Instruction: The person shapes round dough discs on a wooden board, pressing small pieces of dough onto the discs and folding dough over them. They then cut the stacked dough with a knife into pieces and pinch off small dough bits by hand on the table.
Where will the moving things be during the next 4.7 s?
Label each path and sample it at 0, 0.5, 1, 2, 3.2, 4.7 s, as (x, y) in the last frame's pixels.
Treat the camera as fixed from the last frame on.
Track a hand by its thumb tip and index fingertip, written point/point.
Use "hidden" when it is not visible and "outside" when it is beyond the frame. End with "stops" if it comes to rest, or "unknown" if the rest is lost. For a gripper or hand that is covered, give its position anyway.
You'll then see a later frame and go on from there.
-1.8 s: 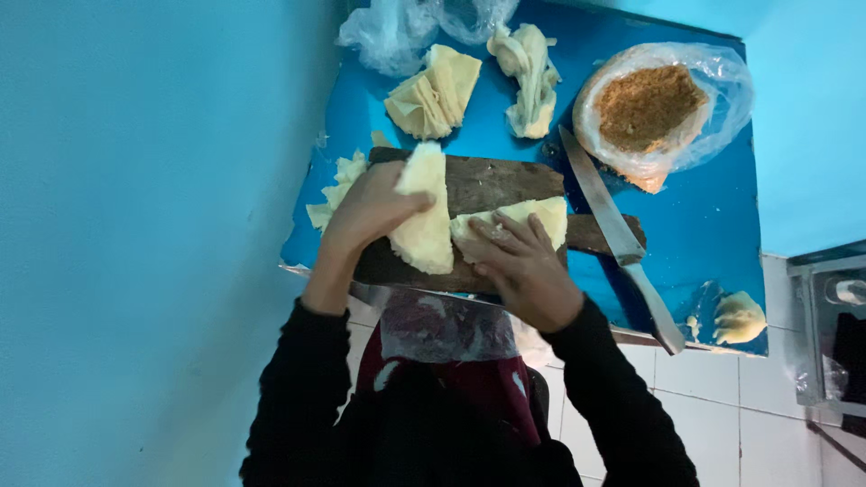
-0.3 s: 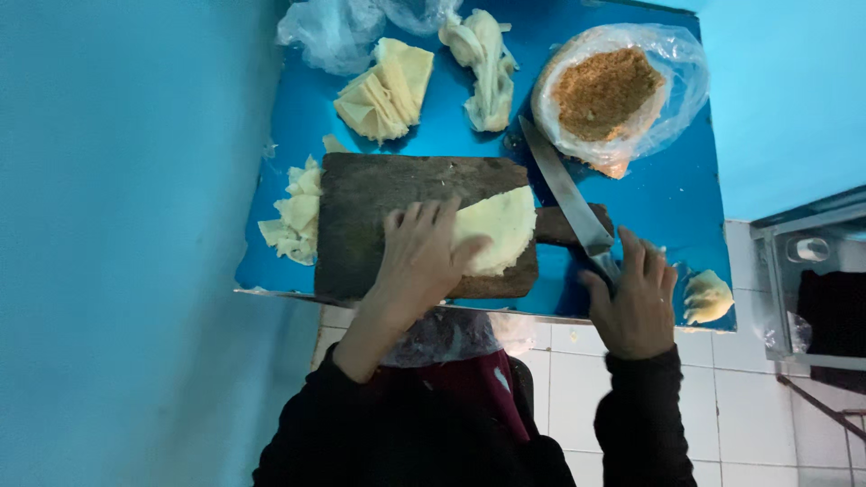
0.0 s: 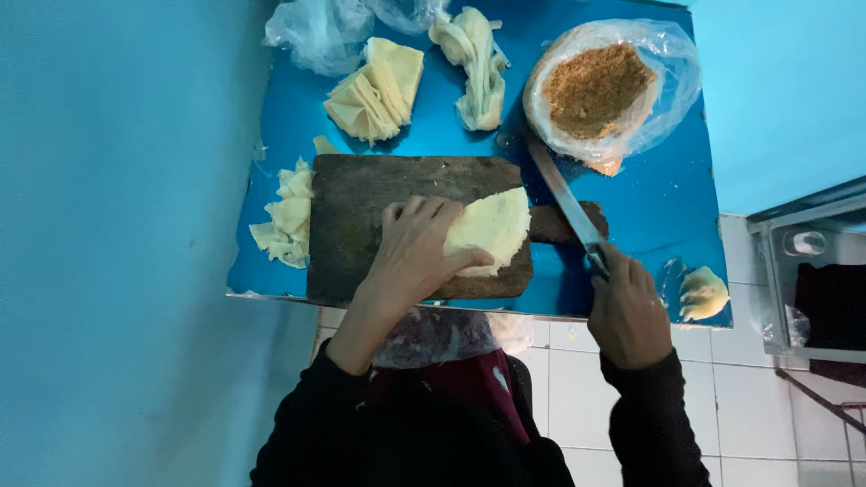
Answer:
large kitchen knife: (585, 230) (511, 284) (497, 291) (479, 277) (483, 266) (630, 373)
stack of dough sheets: (480, 233) (477, 235) (473, 236) (467, 233) (468, 219) (455, 225)
left hand: (492, 263)/(461, 210) (472, 272)/(467, 220) (465, 277)/(464, 230) (463, 271)/(458, 248) (468, 256)/(463, 226) (458, 229)/(438, 181)
right hand: (597, 281)/(607, 242) (524, 371)/(540, 303) (513, 381)/(518, 312) (492, 361)/(491, 299) (505, 347)/(505, 284) (653, 469)/(658, 404)

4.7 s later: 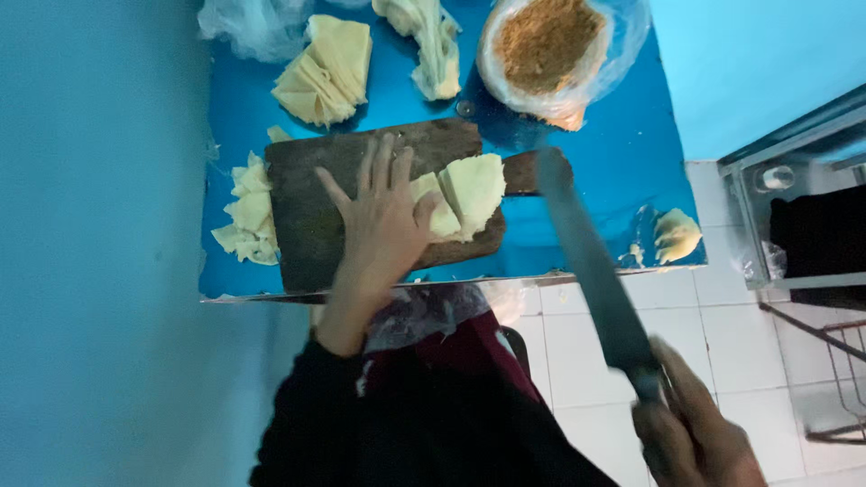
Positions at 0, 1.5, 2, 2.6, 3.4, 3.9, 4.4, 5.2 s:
large kitchen knife: (616, 325) (511, 315) (688, 74) outside outside outside hidden hidden
wooden cutting board: (386, 206) (386, 206) (386, 206) (386, 206) (419, 211) outside outside (508, 29)
stack of dough sheets: (430, 206) (378, 192) (489, 194) (509, 205) (297, 208) (288, 193) (305, 199) (393, 192)
left hand: (434, 209)/(407, 165) (372, 170)/(382, 167) (518, 199)/(475, 161) (520, 209)/(494, 167) (251, 197)/(263, 168) (243, 168)/(257, 142) (274, 173)/(284, 161) (372, 170)/(382, 151)
right hand: (646, 409)/(644, 349) (566, 380)/(559, 332) (705, 188)/(727, 150) outside (530, 217)/(519, 180) outside outside (433, 190)/(423, 145)

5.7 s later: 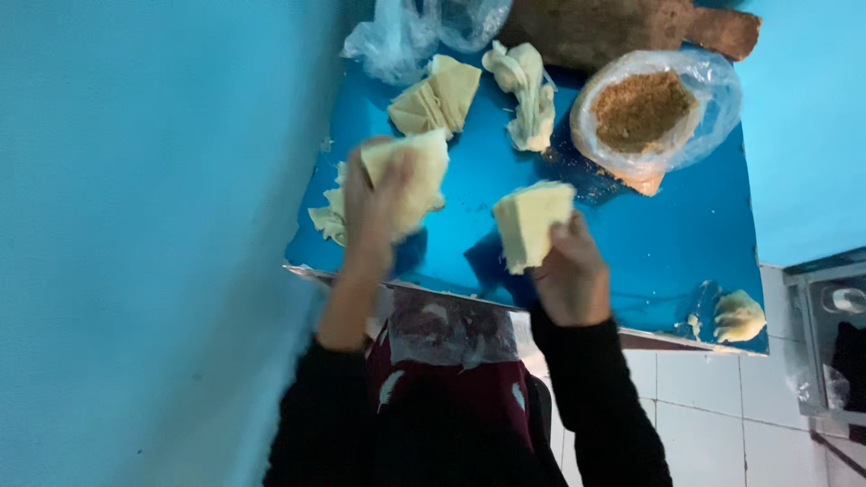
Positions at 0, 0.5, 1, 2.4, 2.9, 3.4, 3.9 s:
stack of dough sheets: (532, 223) (495, 259) (496, 253) (521, 256) (532, 223) (466, 286) (495, 253)
stack of dough sheets: (410, 176) (399, 150) stops
left hand: (410, 130)/(395, 117) (433, 243)/(420, 219) (282, 251)/(255, 231) (522, 281)/(519, 223) (457, 213)/(466, 166) (413, 221)/(477, 175) (435, 227)/(501, 200)
right hand: (561, 232)/(548, 201) (504, 258)/(537, 223) (659, 365)/(644, 340) (528, 276)/(517, 216) (540, 242)/(546, 213) (495, 305)/(500, 287) (513, 260)/(513, 239)

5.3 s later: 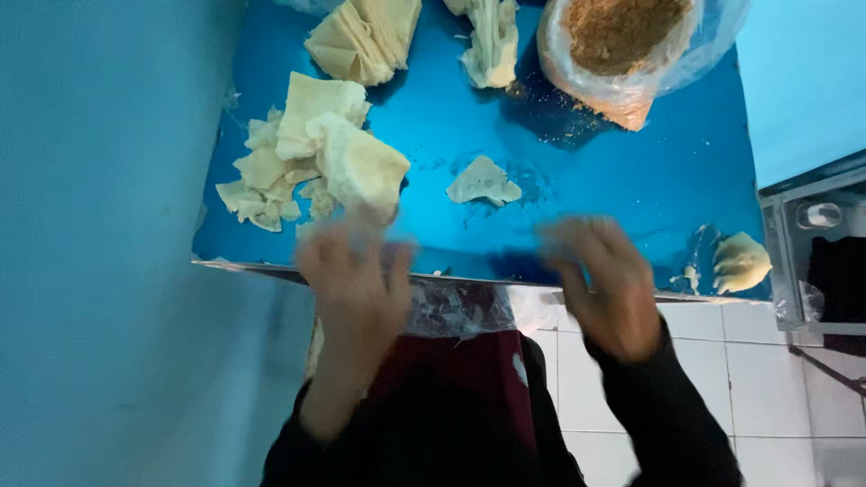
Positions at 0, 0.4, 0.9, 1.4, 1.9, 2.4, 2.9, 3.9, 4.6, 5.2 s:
thin dough wrapper: (483, 183) (483, 183) (483, 183) (483, 183) (477, 176) (481, 165) (490, 170) (474, 216) stops
clear plastic sheet: (453, 308) (444, 313) (468, 342) (437, 324) stops
left hand: (416, 245)/(386, 211) (390, 350)/(407, 325) (445, 361)/(457, 341) (457, 209)/(466, 189) (453, 182)/(447, 177) (454, 168)/(457, 158) (463, 189)/(476, 170) (440, 244)/(455, 227) (454, 233)/(455, 218) (448, 243)/(444, 235)
right hand: (552, 260)/(542, 242) (524, 338)/(512, 322) (644, 305)/(628, 280) (545, 229)/(515, 201) (741, 324)/(711, 275) (529, 212)/(537, 176) (512, 187)/(508, 152) (510, 210)/(477, 186) (540, 10)/outside (539, 93)/(550, 54)

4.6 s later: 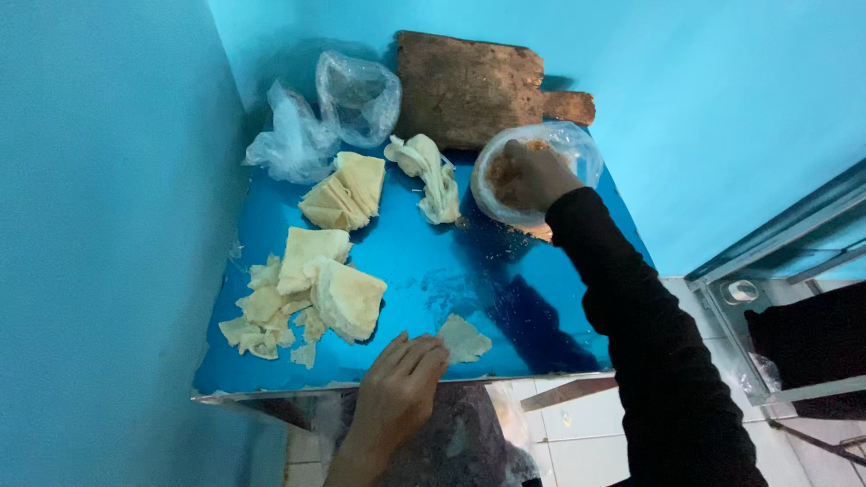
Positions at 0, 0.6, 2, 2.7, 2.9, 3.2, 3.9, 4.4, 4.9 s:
thin dough wrapper: (463, 340) (461, 343) (462, 339) (455, 336) (453, 335) (455, 331) (456, 340) (456, 329) (501, 284)
left hand: (449, 360)/(448, 346) (443, 370)/(439, 363) (445, 366)/(454, 350) (445, 348)/(449, 348) (439, 351)/(448, 342) (442, 347)/(445, 345) (432, 350)/(442, 347) (458, 356)/(444, 321) (344, 324)/(331, 298)
right hand: (489, 182)/(492, 152) (501, 239)/(503, 212) (491, 357)/(479, 318) (464, 346)/(445, 301) (463, 341)/(451, 300) (471, 348)/(464, 316) (470, 344)/(462, 302) (487, 350)/(466, 310) (499, 287)/(492, 236)

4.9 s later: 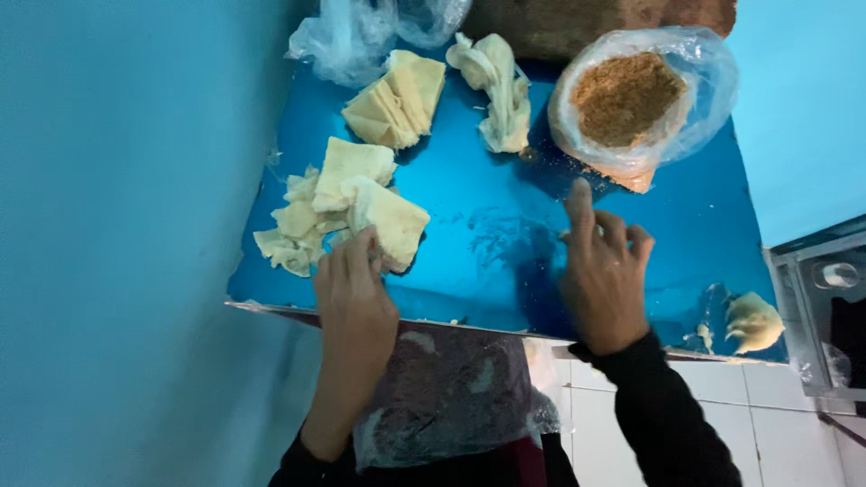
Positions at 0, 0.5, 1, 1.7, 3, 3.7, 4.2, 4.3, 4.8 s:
thin dough wrapper: (566, 237) (588, 215) stops
thin dough wrapper: hidden hidden (398, 208) (505, 276) (506, 278) (512, 268) stops
left hand: (385, 257)/(373, 228) (374, 239)/(368, 219) (388, 227)/(373, 216) (491, 326)/(498, 298) (477, 312)/(482, 289) (489, 315)/(496, 289) (493, 313)/(499, 286) (494, 313)/(500, 285) (480, 284)/(465, 271)
right hand: (562, 240)/(567, 179) (397, 241)/(411, 170) (421, 221)/(429, 169) (564, 281)/(529, 242) (781, 391)/(740, 367) (558, 263)/(551, 261) (609, 87)/(597, 64) (601, 96)/(584, 50) (613, 108)/(625, 86)

